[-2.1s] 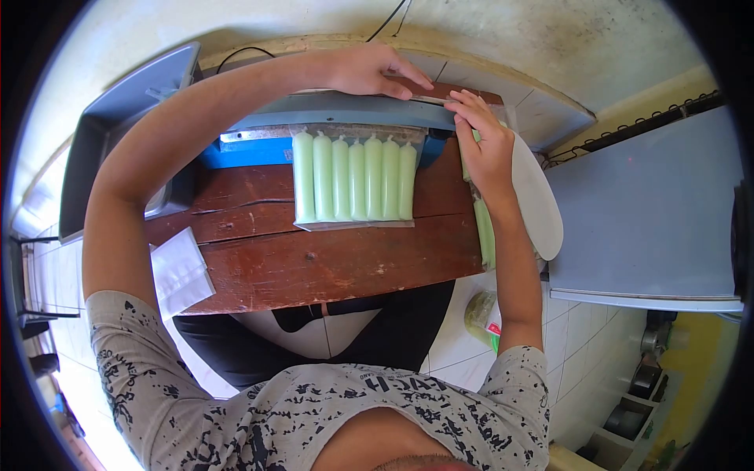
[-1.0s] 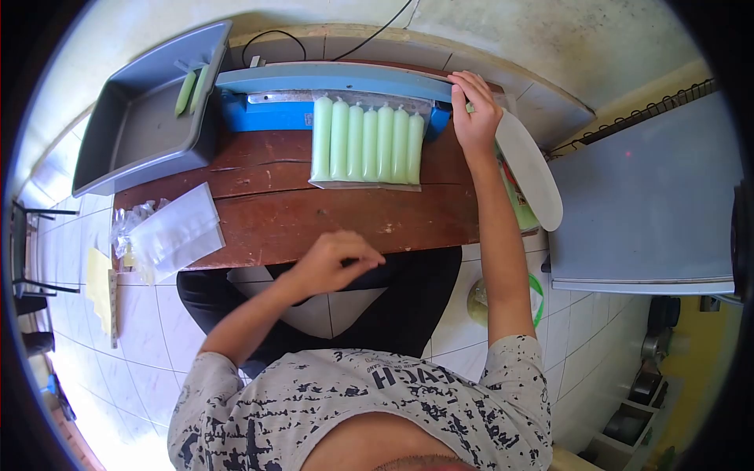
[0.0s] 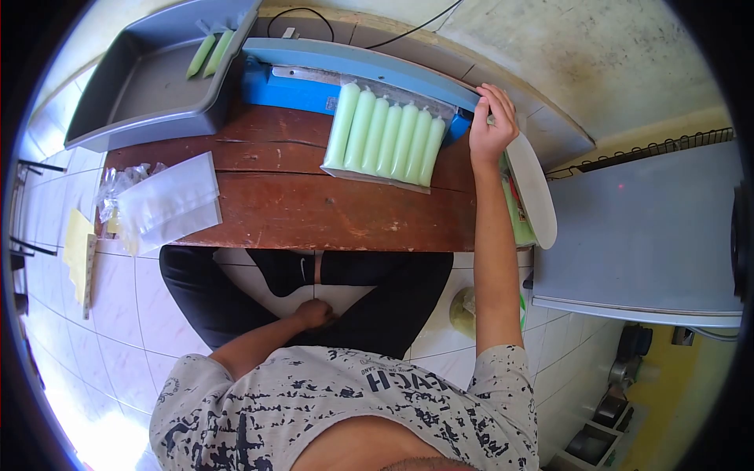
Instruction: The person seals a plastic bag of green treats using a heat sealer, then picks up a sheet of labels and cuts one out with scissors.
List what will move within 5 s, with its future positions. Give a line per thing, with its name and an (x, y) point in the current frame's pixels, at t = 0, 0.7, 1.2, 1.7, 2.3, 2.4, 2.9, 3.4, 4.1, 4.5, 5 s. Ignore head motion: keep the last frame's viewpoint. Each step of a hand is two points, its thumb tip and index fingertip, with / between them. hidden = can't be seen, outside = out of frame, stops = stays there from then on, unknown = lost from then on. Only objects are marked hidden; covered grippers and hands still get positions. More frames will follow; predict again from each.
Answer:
left hand: (336, 317)/(327, 317) (335, 319)/(329, 318) (335, 321)/(330, 320) (335, 321)/(330, 320) (331, 327)/(327, 324) (335, 330)/(331, 325) (337, 252)/(341, 248) (328, 159)/(316, 135) (364, 132)/(356, 124) (366, 122)/(361, 119) (364, 118)/(360, 118)

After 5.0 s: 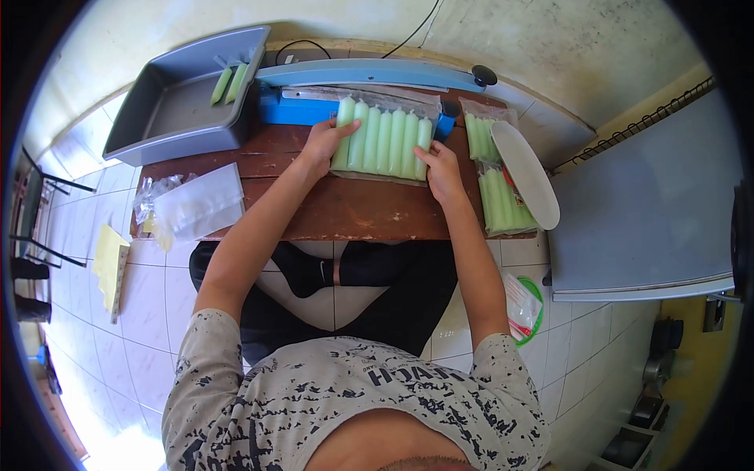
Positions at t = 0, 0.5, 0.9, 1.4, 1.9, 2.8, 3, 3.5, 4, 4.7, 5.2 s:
clear bag of green ice pops: (383, 140) (383, 138) (384, 136) (385, 136) (387, 137) (387, 138) (380, 139) (371, 142) (372, 142) (372, 150) (374, 154)
left hand: (359, 122)/(358, 124) (360, 120)/(359, 122) (364, 116)/(363, 117) (364, 119)/(364, 119) (367, 118)/(368, 118) (369, 126)/(369, 123) (360, 130)/(360, 125) (342, 110)/(344, 112) (341, 100)/(345, 100) (332, 116)/(338, 116) (329, 121)/(335, 122)
right hand: (416, 147)/(415, 141) (417, 146)/(414, 142) (415, 146)/(413, 141) (418, 146)/(415, 141) (419, 146)/(416, 141) (418, 149)/(415, 142) (416, 149)/(415, 141) (407, 147)/(406, 139) (413, 147)/(414, 135) (435, 127)/(434, 125) (445, 137)/(439, 134)

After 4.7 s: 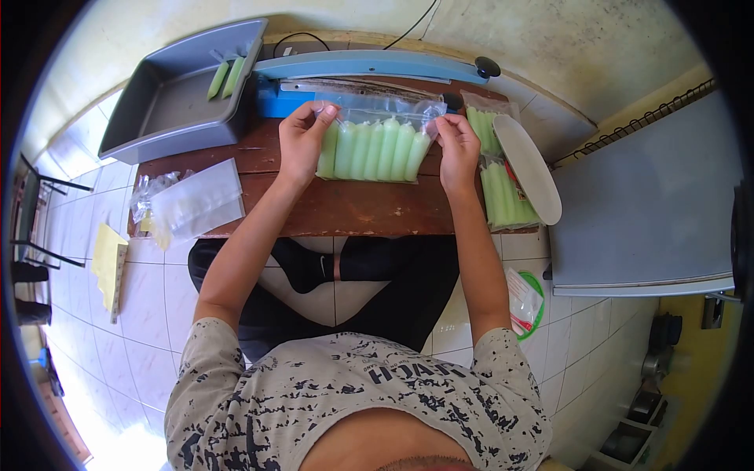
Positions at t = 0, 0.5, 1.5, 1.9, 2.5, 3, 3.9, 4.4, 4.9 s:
clear bag of green ice pops: (372, 144) (375, 148) (370, 140) (367, 148) (357, 201) (357, 206) (357, 199) (350, 174) (346, 172)
left hand: (332, 109)/(338, 110) (329, 114)/(335, 116) (328, 100)/(333, 99) (311, 128)/(316, 124) (311, 243)/(315, 235) (303, 252)/(314, 241) (306, 206)/(320, 199) (300, 124)/(315, 138) (295, 121)/(310, 129)
right hand: (438, 120)/(436, 119) (447, 131)/(442, 128) (436, 127)/(437, 123) (432, 147)/(431, 144) (411, 236)/(411, 233) (412, 247)/(413, 243) (413, 211)/(408, 204) (407, 134)/(395, 136) (391, 124)/(381, 128)

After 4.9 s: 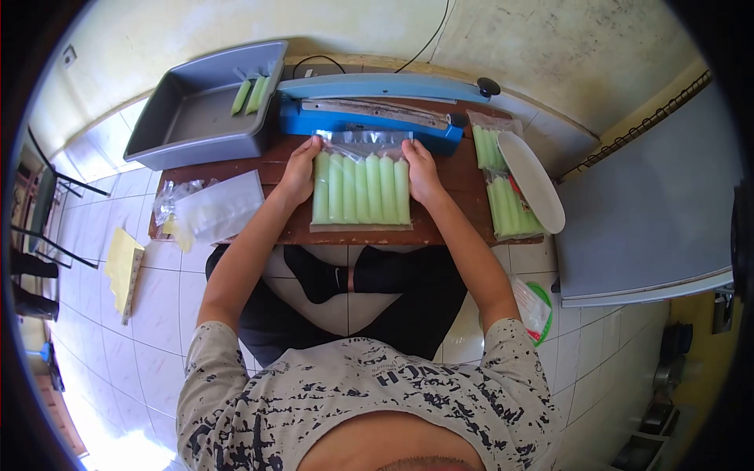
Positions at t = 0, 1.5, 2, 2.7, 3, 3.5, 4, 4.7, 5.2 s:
left hand: (316, 137)/(330, 144) (326, 147)/(331, 140) (325, 150)/(325, 141) (320, 164)/(311, 138) (319, 164)/(314, 140) (326, 153)/(326, 136) (329, 156)/(327, 139) (319, 157)/(306, 131) (343, 186)/(341, 157)
right hand: (403, 140)/(394, 145) (386, 157)/(387, 149) (389, 159)/(389, 157) (387, 162)/(389, 161) (390, 152)/(391, 154) (395, 142)/(390, 146) (395, 140)/(388, 145) (398, 143)/(397, 143) (351, 187)/(353, 160)

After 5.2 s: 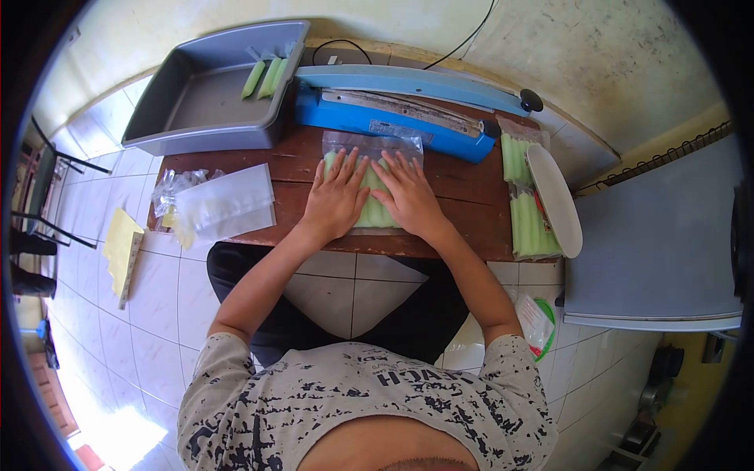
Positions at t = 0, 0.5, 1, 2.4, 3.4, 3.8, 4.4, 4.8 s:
sheet of printed labels with yellow backing: (124, 252) (124, 252) (124, 252) (124, 252) (120, 250) (123, 257) (118, 262) (94, 250)
left hand: (364, 190)/(364, 158) (357, 197)/(348, 165) (221, 244)/(221, 213) (152, 256)/(148, 252) (137, 255)/(133, 258) (149, 250)/(144, 257) (109, 282)/(104, 279) (68, 286)/(54, 287)
right hand: (373, 193)/(377, 162) (393, 201)/(405, 168) (404, 201)/(418, 171) (410, 199)/(417, 176) (426, 191)/(436, 172) unknown

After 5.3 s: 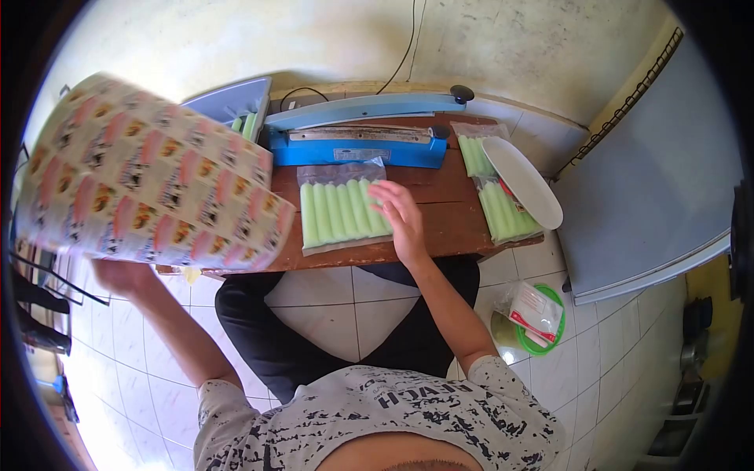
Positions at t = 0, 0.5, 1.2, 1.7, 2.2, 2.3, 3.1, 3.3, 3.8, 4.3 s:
sheet of printed labels with yellow backing: (151, 183) (300, 183) (319, 200) (318, 203) (317, 204) (317, 203) (316, 205) (315, 205) (312, 214) (314, 213)
white oval plate: (523, 181) (523, 181) (522, 179) (524, 176) (500, 145) (496, 142) (486, 140) stops
left hand: (91, 247)/(88, 213) (210, 206)/(201, 195) (258, 224)/(246, 210) stops
right hand: (387, 202)/(384, 181) (387, 211)/(391, 199) (505, 204)/(514, 195) (519, 192)/(518, 186) (504, 164)/(502, 160) (501, 162)/(499, 158) (507, 184)/(516, 184) (510, 182)/(516, 184) (512, 182)/(518, 179) (516, 189)/(522, 188)

